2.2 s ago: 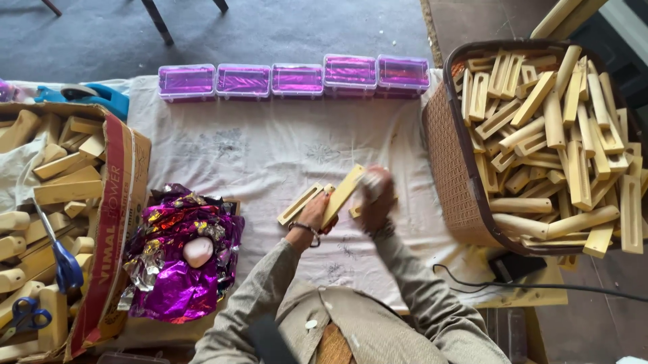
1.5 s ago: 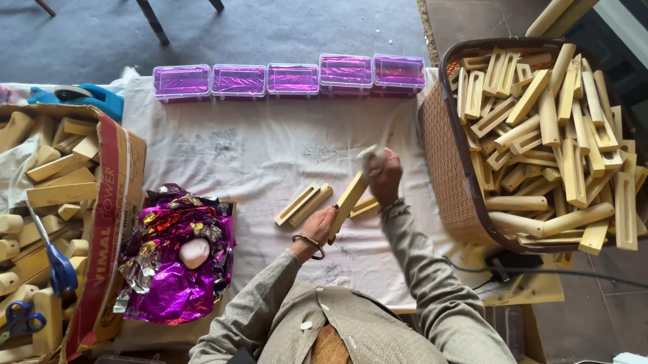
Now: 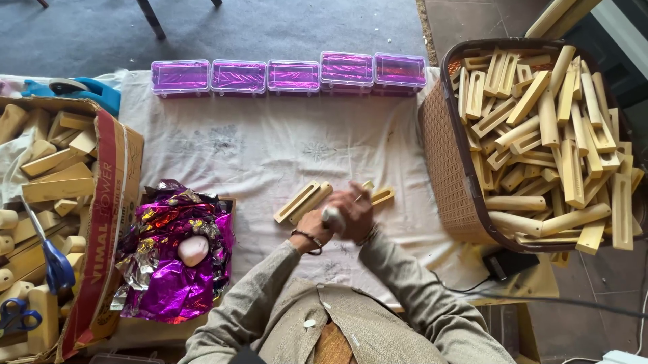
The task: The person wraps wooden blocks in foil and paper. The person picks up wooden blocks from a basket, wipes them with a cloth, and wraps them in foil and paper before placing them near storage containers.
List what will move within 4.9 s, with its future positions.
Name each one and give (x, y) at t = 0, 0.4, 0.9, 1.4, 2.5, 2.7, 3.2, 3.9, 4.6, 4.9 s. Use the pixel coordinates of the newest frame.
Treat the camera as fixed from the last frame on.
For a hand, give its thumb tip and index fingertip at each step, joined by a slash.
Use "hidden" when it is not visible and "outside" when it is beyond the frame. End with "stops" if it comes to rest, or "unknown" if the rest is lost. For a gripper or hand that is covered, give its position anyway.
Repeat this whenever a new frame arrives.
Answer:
white wiping cloth: (333, 218) (329, 213) (360, 211) (331, 213) (360, 195) (341, 216) (357, 210) (446, 143) (504, 116) (507, 119)
flat slotted wooden block: (354, 197) (322, 195) (282, 191) (282, 191) (282, 191) (282, 191) (282, 191) (282, 191) hidden hidden
flat slotted wooden block: (378, 198) (378, 198) (350, 209) (350, 194) (334, 199) (338, 192) (343, 226) (314, 196) (281, 194) (278, 195)
left hand: (332, 225)/(329, 218) (328, 229)/(323, 225) (324, 220)/(315, 194) (339, 211)/(339, 215) (319, 207)/(329, 208) (325, 203)/(320, 183) (329, 217)/(325, 221) (300, 200)/(305, 205) (270, 221)/(267, 213) (266, 223)/(265, 214)
right hand: (331, 202)/(341, 192) (342, 185)/(348, 183) (362, 215)/(359, 202) (329, 199)/(329, 194) (367, 179)/(358, 183) (329, 212)/(330, 196) (350, 230)/(345, 212) (442, 141)/(456, 138) (503, 124)/(512, 113) (504, 123)/(523, 121)

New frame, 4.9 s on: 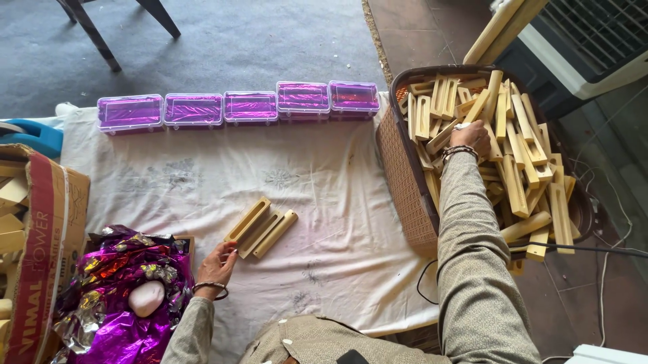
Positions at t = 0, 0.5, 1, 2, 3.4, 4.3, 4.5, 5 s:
white wiping cloth: (462, 126) (403, 165) (438, 214) (289, 244) (299, 235) (335, 208) (311, 224) (327, 232)
flat slotted wooden block: (474, 110) (374, 147) (298, 224) (306, 221) hidden (304, 226) (296, 219) (290, 242)
left hand: (238, 251)/(236, 241) (276, 225)/(264, 195) (295, 241)/(285, 226) (287, 233)/(296, 233) (289, 244)/(287, 211) (297, 239)/(306, 243) (304, 248)/(299, 235) (284, 250)/(277, 243)
right hand: (460, 130)/(476, 127) (398, 169)/(393, 164) (434, 187)/(443, 184) (283, 243)/(291, 224) (290, 245)/(298, 236) (327, 188)/(326, 192) (303, 231)/(303, 218) (317, 253)/(314, 238)

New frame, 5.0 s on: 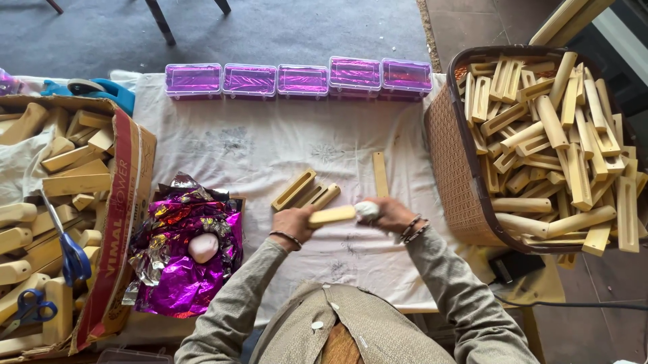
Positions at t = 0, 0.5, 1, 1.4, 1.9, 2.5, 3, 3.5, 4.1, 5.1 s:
white wiping cloth: (367, 211) (381, 181) (365, 183) (342, 213) (351, 208) (363, 208) (340, 217) (339, 223) (360, 212) (378, 190)
flat slotted wooden block: (332, 215) (349, 218) (345, 211) (350, 205) (339, 227) (305, 193) (299, 193) stops
flat slotted wooden block: (381, 175) (381, 175) (381, 175) (381, 175) (381, 175) (344, 193) (369, 205) (366, 203) (347, 199) (341, 209)
left hand: (320, 225)/(314, 218) (341, 235)/(335, 223) (340, 230)/(332, 215) (348, 242)/(346, 220) (337, 247)/(337, 229) (313, 214)/(308, 184) (343, 225)/(336, 221) (339, 223)/(330, 215) (344, 243)/(336, 213) (329, 216)/(337, 216)
right hand: (355, 230)/(353, 216) (381, 179)/(380, 182) (353, 181)/(360, 182) (333, 206)/(335, 201) (345, 201)/(351, 198) (361, 212)/(364, 198) (335, 212)/(343, 202) (341, 206)/(349, 195) (346, 217)/(347, 204) (371, 186)/(373, 188)

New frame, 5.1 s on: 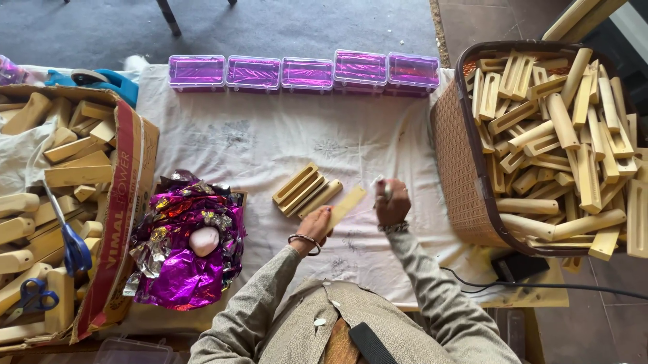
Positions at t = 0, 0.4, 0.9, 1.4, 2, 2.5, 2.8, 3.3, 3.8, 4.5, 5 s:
white wiping cloth: (382, 188) (380, 188) (353, 244) (333, 219) (362, 227) (350, 222) (369, 221) (405, 209) (324, 236) stops
flat slotted wooden block: hidden hidden hidden hidden hidden hidden hidden hidden (389, 183) (392, 207) (392, 207)
flat slotted wooden block: (295, 183) (295, 183) (295, 183) (295, 183) (298, 173) (332, 193) (357, 187) (409, 185) (404, 182) (402, 198) (402, 198)
flat slotted wooden block: (308, 197) (308, 197) (308, 197) (308, 197) (310, 190) hidden hidden hidden (421, 225) stops
rounded wooden block: (320, 198) (320, 198) (320, 198) (320, 198) (320, 198) (345, 202) (372, 193) (435, 186) (428, 190) (441, 193) (390, 197)
flat slotted wooden block: (303, 191) (303, 191) (303, 191) (303, 191) (306, 181) (339, 199) (363, 192) (418, 187) (411, 185) (412, 195) (412, 195)
flat slotted wooden block: (344, 206) (350, 207) (346, 202) (341, 198) (358, 202) stops
left hand: (332, 212)/(340, 213) (336, 213)/(345, 213) (344, 232)/(351, 203) (336, 230)/(328, 214) (310, 203)/(284, 167) (332, 216)/(320, 197) (363, 210)/(358, 202) (388, 204)/(388, 198) (314, 216)/(315, 210) (295, 223)/(296, 219) (297, 227)/(294, 222)
right hand: (375, 183)/(377, 185) (377, 179)/(372, 185) (341, 242)/(338, 236) (330, 215)/(341, 199) (364, 228)/(369, 215) (347, 215)/(345, 215) (369, 208)/(363, 210) (403, 214)/(416, 199) (366, 203)/(373, 188) (424, 218)/(437, 204) (383, 211)/(391, 199)

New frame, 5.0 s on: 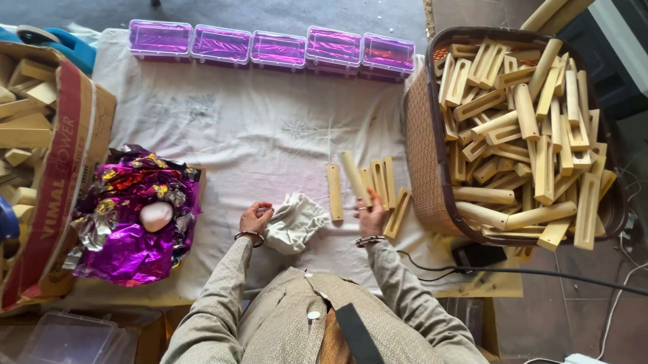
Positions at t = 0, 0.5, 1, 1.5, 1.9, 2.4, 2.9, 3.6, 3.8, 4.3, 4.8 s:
white wiping cloth: (296, 222) (312, 235) (294, 240) (308, 250) (349, 223) (323, 195) (357, 171) (315, 198) (308, 198) (327, 177) (352, 194)
rounded wooden block: (355, 179) (256, 195) (256, 195) (256, 195) (256, 195) (253, 179) (255, 192) (268, 177) (259, 188) (250, 188) (249, 187)
flat slotted wooden block: (335, 192) (334, 185) (317, 174) (319, 177) (278, 180) (262, 202) stops
left hand: (272, 210)/(270, 205) (305, 242)/(302, 229) (273, 213)/(276, 202) (304, 198)/(314, 184) (262, 194)/(270, 187) (283, 194)/(284, 189) (284, 208)/(293, 205) (297, 213)/(300, 205) (288, 210)/(288, 184) (282, 221)/(281, 207) (282, 217)/(279, 203)
right hand: (359, 199)/(368, 187) (332, 206)/(344, 191) (286, 237)/(289, 219) (306, 266)/(304, 248) (346, 249)/(350, 219) (316, 200)/(326, 193) (343, 175)/(347, 170) (310, 196)/(304, 201) (298, 213)/(305, 210) (310, 196)/(329, 191) (353, 193)/(356, 198)

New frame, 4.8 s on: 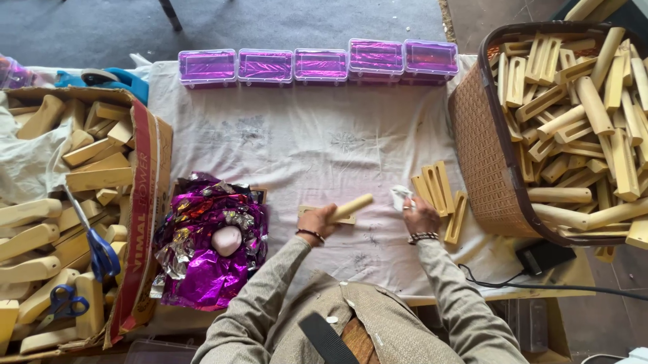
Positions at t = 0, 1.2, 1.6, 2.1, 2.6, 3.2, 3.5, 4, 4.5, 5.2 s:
white wiping cloth: (402, 198) (415, 222) stops
rounded wooden block: (348, 208) (338, 220) (339, 209) (338, 212) (337, 216) (334, 215) (342, 223) stops
flat slotted wooden block: (326, 214) (339, 225) (340, 214) (340, 216) (336, 212) (331, 207) (336, 215) (343, 213) stops
smooth pale pink stone: (227, 240) (227, 240) (227, 240) (227, 240) (227, 240) (227, 240) (227, 240) (227, 240) (241, 242) (235, 244)
left hand: (341, 229)/(335, 215) (326, 227)/(328, 211) (331, 218)/(332, 200) (330, 221)/(335, 196) (329, 223)/(330, 206) (276, 250)/(270, 237) (288, 244)/(287, 235) (319, 246)/(319, 237) (244, 249)/(241, 237) (222, 265)/(210, 264)
right hand: (407, 198)/(410, 203) (351, 226)/(350, 210) (362, 217)/(349, 200) (361, 218)/(347, 200) (353, 217)/(345, 205) (350, 213)/(345, 202) (329, 225)/(327, 206) (314, 240)/(293, 237) (275, 248)/(266, 246) (245, 260)/(225, 237)

